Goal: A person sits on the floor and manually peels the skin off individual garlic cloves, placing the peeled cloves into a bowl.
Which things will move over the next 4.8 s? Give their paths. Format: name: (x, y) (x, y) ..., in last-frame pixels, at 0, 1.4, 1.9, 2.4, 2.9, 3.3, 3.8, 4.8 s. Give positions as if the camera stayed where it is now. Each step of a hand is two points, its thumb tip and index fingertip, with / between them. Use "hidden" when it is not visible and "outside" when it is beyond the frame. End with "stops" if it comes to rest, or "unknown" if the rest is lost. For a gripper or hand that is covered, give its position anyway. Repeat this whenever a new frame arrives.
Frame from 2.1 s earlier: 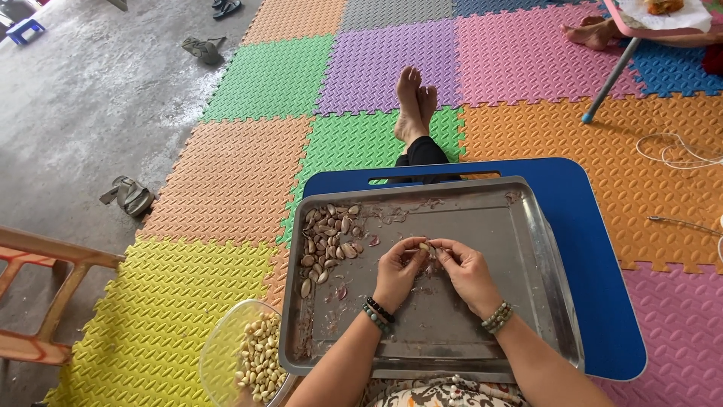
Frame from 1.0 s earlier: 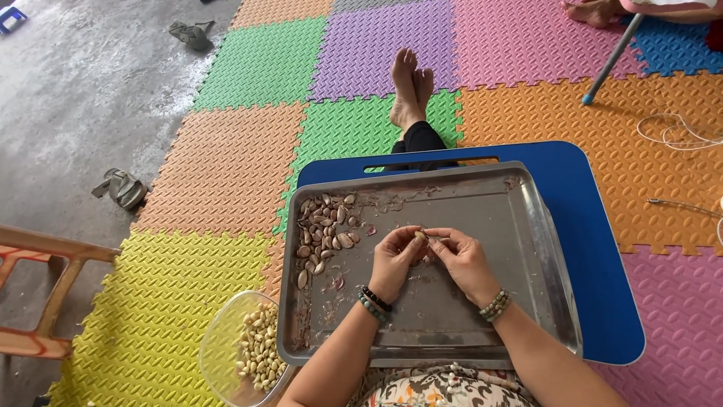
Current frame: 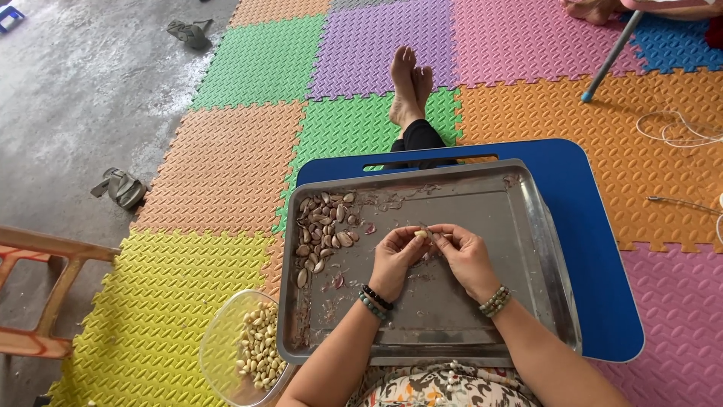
small black-handled knife: (442, 236) (442, 237) (442, 237) (443, 236) (423, 261) (442, 239) (442, 240) hidden
right hand: (435, 234)/(428, 231) (434, 235)/(426, 231) (435, 236)/(427, 231) (435, 234)/(427, 229) (402, 260)/(395, 243) (431, 238)/(423, 232) (434, 239)/(425, 233) (435, 235)/(429, 230)

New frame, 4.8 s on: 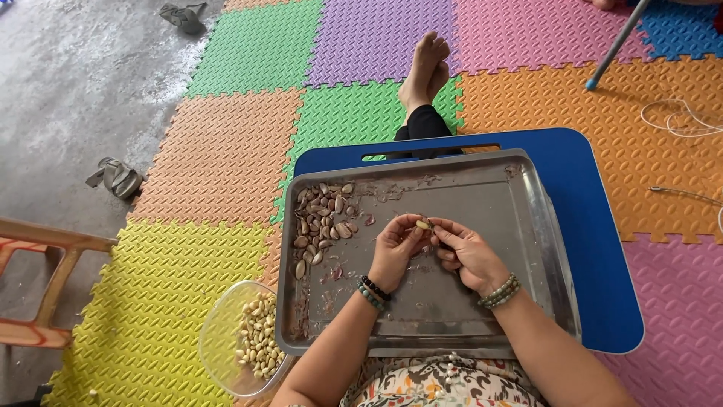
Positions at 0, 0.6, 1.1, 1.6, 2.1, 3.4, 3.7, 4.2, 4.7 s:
left hand: (420, 228)/(420, 218) (424, 230)/(424, 220) (415, 225)/(413, 219) (417, 225)/(414, 222) (420, 227)/(414, 225) (408, 220)/(413, 219) stops

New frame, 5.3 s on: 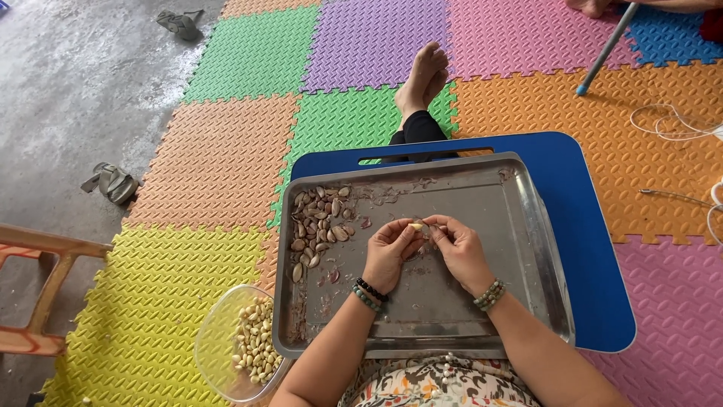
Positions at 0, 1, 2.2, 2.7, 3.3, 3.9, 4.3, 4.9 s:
left hand: (410, 226)/(411, 222) (420, 232)/(412, 218) (414, 231)/(414, 222) (414, 229)/(415, 221) (409, 227)/(408, 219) (356, 208)/(360, 200) (249, 291)/(244, 288) (321, 253)/(319, 250)

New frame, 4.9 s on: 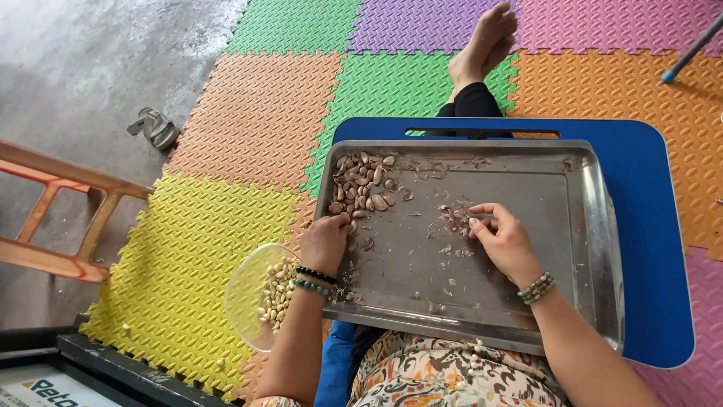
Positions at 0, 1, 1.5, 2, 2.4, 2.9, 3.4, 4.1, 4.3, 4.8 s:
purplish garlic clove: (351, 226) (422, 210) (464, 201) stops
small black-handled knife: hidden hidden (493, 213) (491, 218) (494, 223) (515, 234) (513, 234) (495, 207) (490, 214) (513, 233)
left hand: (350, 227)/(349, 224) (427, 200)/(428, 190) (461, 201)/(457, 198) (463, 205)/(458, 201) (464, 207)/(458, 205) (468, 211)/(460, 209) (466, 212)/(461, 213) (465, 207)/(462, 203) (464, 205)/(459, 201) (465, 210)/(457, 209)
right hand: (473, 222)/(471, 213) (476, 216)/(474, 215) (483, 210)/(475, 198) (479, 213)/(471, 200) (480, 211)/(470, 204) (479, 212)/(473, 202) (476, 217)/(470, 200) (495, 203)/(481, 195) (478, 208)/(469, 199) (481, 212)/(470, 200)

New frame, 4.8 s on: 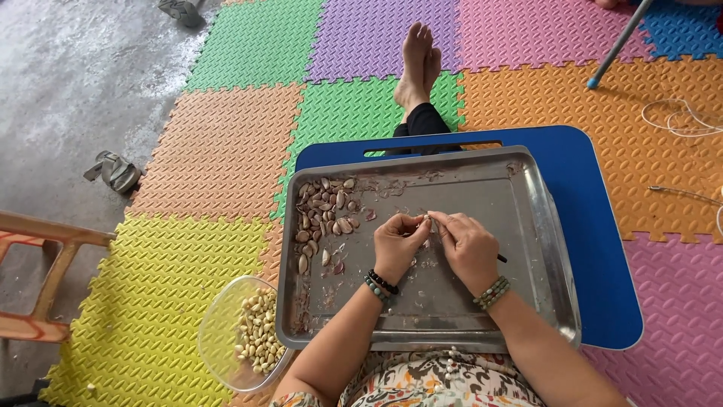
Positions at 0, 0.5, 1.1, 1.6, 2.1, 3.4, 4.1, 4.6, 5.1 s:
small black-handled knife: (472, 241) (473, 239) (445, 223) (451, 229) (454, 235) (449, 217) (454, 227) stops

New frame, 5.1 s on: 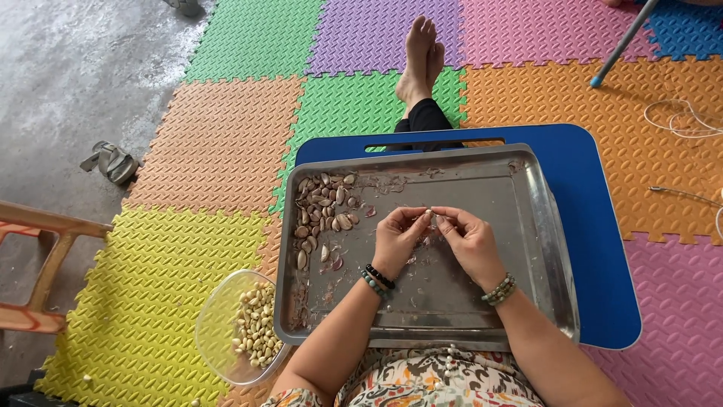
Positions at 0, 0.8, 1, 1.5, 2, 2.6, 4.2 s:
purplish garlic clove: (430, 214) (434, 214) (432, 216) (432, 216) (417, 211) (425, 215) (416, 203)
small black-handled knife: (452, 223) (454, 238) (455, 242) (456, 251) (455, 231) (453, 229) (470, 240)
left hand: (429, 216)/(425, 210) (433, 221)/(429, 211) (427, 220)/(425, 207) (433, 224)/(428, 208) (423, 215)/(419, 208) (430, 222)/(425, 212) (410, 204)/(415, 201)

